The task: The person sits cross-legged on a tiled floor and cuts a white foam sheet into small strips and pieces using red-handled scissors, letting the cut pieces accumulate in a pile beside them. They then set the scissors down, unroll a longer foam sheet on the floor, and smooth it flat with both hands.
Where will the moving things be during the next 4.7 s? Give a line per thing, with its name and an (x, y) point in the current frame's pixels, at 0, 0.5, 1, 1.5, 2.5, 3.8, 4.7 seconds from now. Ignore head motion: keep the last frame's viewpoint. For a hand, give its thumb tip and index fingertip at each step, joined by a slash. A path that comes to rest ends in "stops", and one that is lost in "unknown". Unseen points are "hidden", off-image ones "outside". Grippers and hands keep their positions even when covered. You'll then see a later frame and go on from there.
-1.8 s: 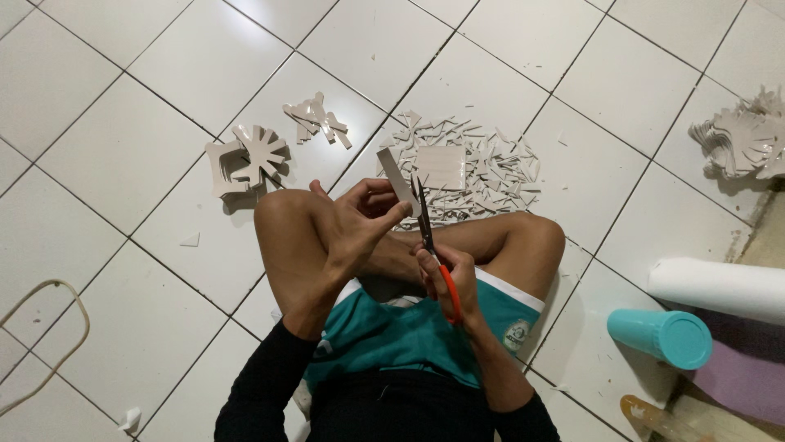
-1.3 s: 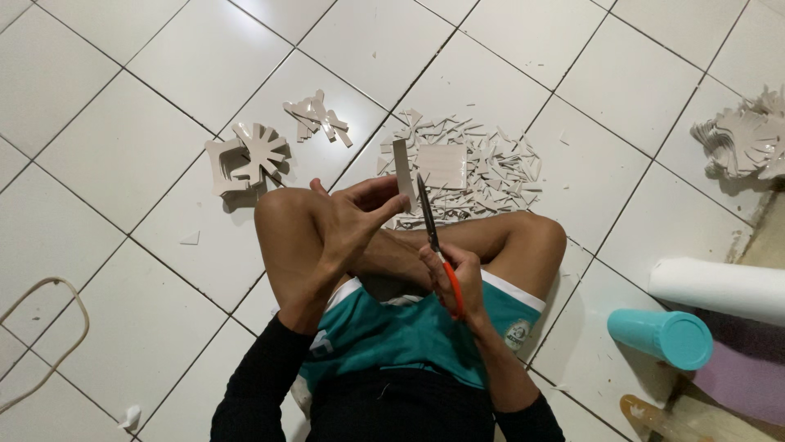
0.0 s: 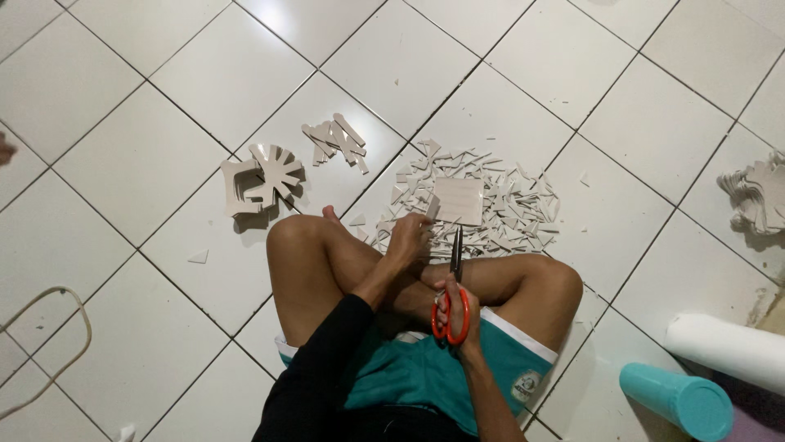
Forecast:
red-handled scissors: (454, 289) (438, 291) (444, 285) (446, 290) (450, 287) (458, 283) (457, 293)
narrow white foam strip: (430, 214) (412, 196) (423, 205) (427, 217) (441, 263) (444, 288) (434, 261)
left hand: (435, 226)/(434, 215) (411, 220)/(408, 193) (424, 237)/(417, 201) (429, 240)/(423, 202) (435, 253)/(436, 228) (439, 271)/(444, 251) (419, 262)/(438, 249)
right hand: (452, 277)/(437, 288) (425, 290)/(422, 281) (432, 288)/(423, 279) (432, 291)/(431, 308) (434, 290)/(428, 303) (446, 287)/(443, 292) (439, 294)/(430, 294)

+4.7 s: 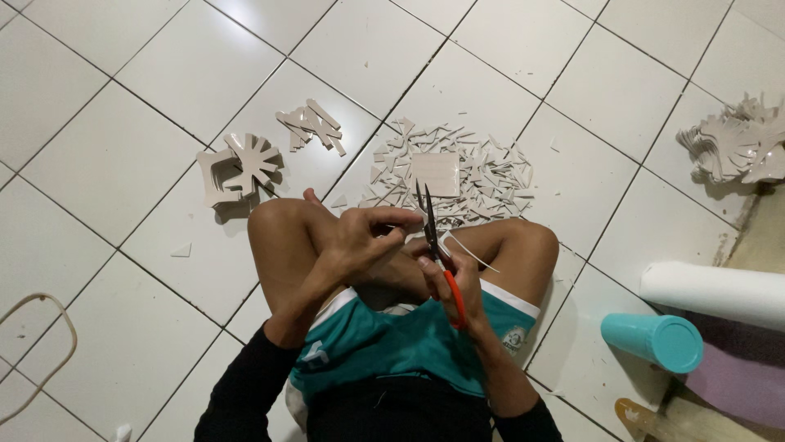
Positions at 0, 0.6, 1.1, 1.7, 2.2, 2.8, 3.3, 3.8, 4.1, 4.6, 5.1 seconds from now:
red-handled scissors: (439, 255) (433, 252) (431, 256) (431, 257) (432, 261) (429, 263) (434, 266) (433, 268) (435, 268) (440, 273) (441, 272)
narrow white foam strip: (415, 226) (384, 230) (383, 226) (384, 204) (395, 188) (404, 191) (412, 202) (418, 229) (419, 230) (404, 222) (400, 220)
left hand: (400, 228)/(417, 215) (411, 217)/(407, 206) (407, 225)/(390, 200) (406, 220)/(387, 193) (405, 215)/(393, 194) (406, 212)/(400, 182) (411, 225)/(408, 194) (413, 228)/(409, 201) (416, 229)/(414, 202) (384, 228)/(404, 213) (381, 230)/(401, 216)
right hand: (422, 258)/(414, 260) (416, 255)/(409, 255) (417, 255)/(406, 253) (419, 257)/(411, 263) (419, 260)/(413, 272) (417, 265)/(411, 269) (419, 264)/(422, 285) (415, 265)/(416, 275) (421, 268)/(415, 281) (426, 278)/(423, 275) (426, 277)/(432, 283)

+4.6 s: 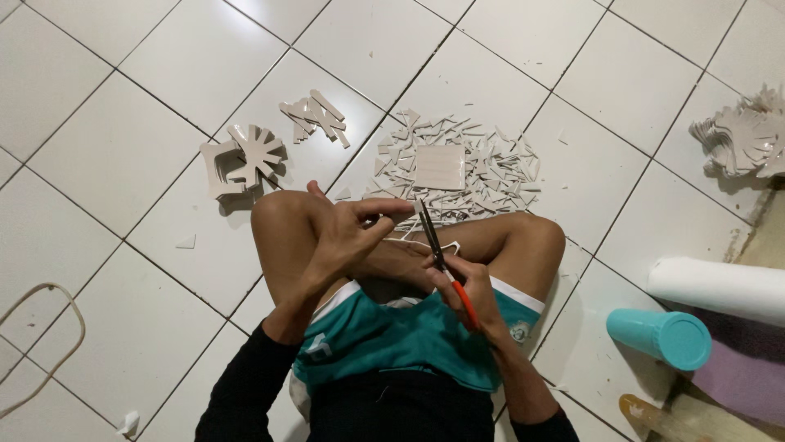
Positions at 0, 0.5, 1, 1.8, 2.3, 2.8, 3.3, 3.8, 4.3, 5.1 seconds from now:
red-handled scissors: (444, 266) (444, 266) (448, 250) (465, 225) (458, 226) (454, 224) (431, 253) (433, 251) (432, 252) (441, 248)
narrow white foam strip: (407, 215) (403, 214) (372, 184) hidden hidden hidden hidden hidden hidden hidden
lined white foam sheet: (440, 167) (440, 167) (440, 167) (440, 167) (441, 166) (410, 157) (393, 152) (409, 165) (417, 178) (436, 205)
left hand: (387, 221)/(407, 206) (385, 223)/(404, 209) (365, 182)/(359, 176) (394, 197)/(390, 189) (430, 167)/(429, 139) (396, 166)/(385, 150) (382, 175)/(372, 152) (393, 196)/(384, 164) (401, 206)/(390, 173) (418, 234)/(415, 201)
right hand: (430, 272)/(427, 269) (429, 271)/(436, 277) (436, 246)/(436, 266) (459, 217)/(448, 230) (455, 213)/(441, 227) (448, 215)/(438, 228) (421, 254)/(417, 258) (421, 253)/(414, 245) (419, 253)/(416, 267) (433, 242)/(431, 267)

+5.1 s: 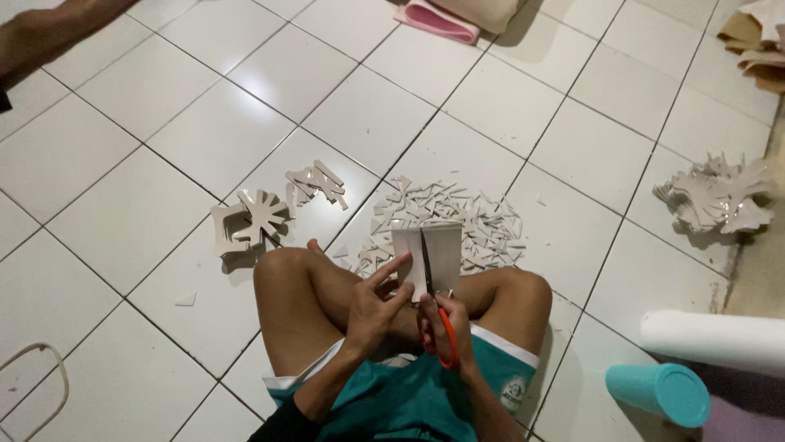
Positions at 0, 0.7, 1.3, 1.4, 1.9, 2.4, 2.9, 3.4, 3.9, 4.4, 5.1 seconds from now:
red-handled scissors: (434, 301) (447, 311) (466, 306) (464, 307) (422, 275) (424, 273) (426, 275) (429, 281) stops
lined white foam sheet: (428, 259) (404, 235) stops
white foam strip: hidden (411, 285) (434, 279) (427, 267) (406, 250) (404, 254) (402, 260) (406, 261) (408, 257) (403, 253) (374, 265)
left hand: (411, 286)/(408, 255) (405, 295)/(410, 275) (426, 292)/(433, 272) (420, 280)/(425, 259) (399, 263)/(402, 254) (403, 264)/(404, 259) (400, 272)/(399, 267) (403, 276)/(402, 267) (402, 275)/(404, 266) (400, 266)/(401, 257) (375, 276)/(374, 267)
right hand: (426, 295)/(425, 321) (439, 302)/(431, 315) (452, 297)/(449, 303) (450, 295)/(447, 300) (406, 270)/(408, 279) (409, 265)/(417, 282) (412, 266)/(413, 278) (414, 269)/(415, 267) stops

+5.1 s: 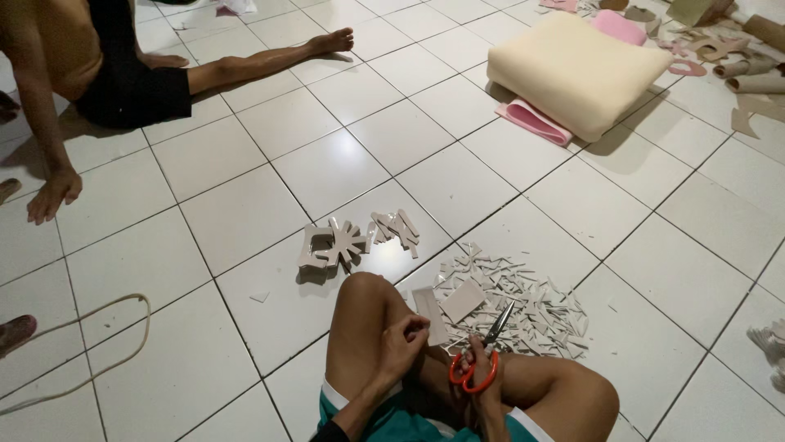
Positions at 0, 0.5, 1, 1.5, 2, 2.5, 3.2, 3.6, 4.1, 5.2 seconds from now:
red-handled scissors: (485, 350) (476, 388) (483, 365) (487, 358) (491, 363) (493, 371) (490, 374) (501, 365) (501, 369) (504, 371)
white foam strip: (430, 316) (453, 275) (478, 266) (492, 271) (497, 277) (496, 298) (489, 308) (497, 331) (494, 345) (489, 328)
left hand: (429, 326)/(430, 318) (443, 294)/(447, 275) (468, 287)/(469, 259) (482, 293)/(484, 262) (486, 301)/(489, 270) (485, 301)/(490, 273) (481, 300)/(489, 282) (492, 326)/(497, 303) (492, 337)/(497, 314) (472, 331)/(494, 318)
right hand: (472, 329)/(470, 337) (464, 380)/(456, 388) (472, 358)/(462, 350) (475, 353)/(465, 344) (478, 354)/(470, 362) (473, 361)/(467, 366) (479, 369)/(472, 378) (483, 358)/(477, 363) (492, 366)/(479, 371) (492, 368)/(482, 362)

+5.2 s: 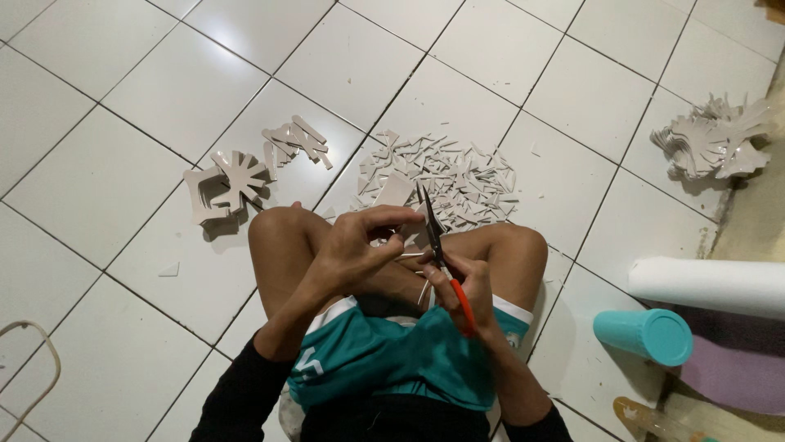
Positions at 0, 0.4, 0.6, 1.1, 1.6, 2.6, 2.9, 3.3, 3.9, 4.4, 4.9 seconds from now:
red-handled scissors: (443, 263) (443, 265) (436, 259) (434, 255) (435, 258) (433, 266) (437, 266) (431, 266) (437, 268) (430, 265) (431, 251)
white foam strip: (417, 230) (396, 232) (391, 228) (386, 228) (386, 208) (408, 194) (416, 202) (410, 207) (423, 231) (389, 221) (368, 237)
left hand: (400, 238)/(419, 217) (400, 231)/(408, 205) (417, 223)/(412, 205) (412, 227)/(397, 198) (409, 223)/(391, 190) (408, 223)/(404, 190) (413, 231)/(412, 198) (406, 211)/(402, 181) (417, 233)/(416, 203) (372, 230)/(391, 212) (364, 224)/(350, 198)
right hand: (430, 266)/(421, 260) (430, 266)/(422, 269) (421, 259)/(414, 265) (420, 253)/(409, 253) (424, 257)/(413, 260) (417, 266)/(411, 263) (422, 263)/(417, 276) (416, 270)/(414, 281) (422, 266)/(415, 279) (418, 272)/(414, 266) (419, 251)/(417, 269)

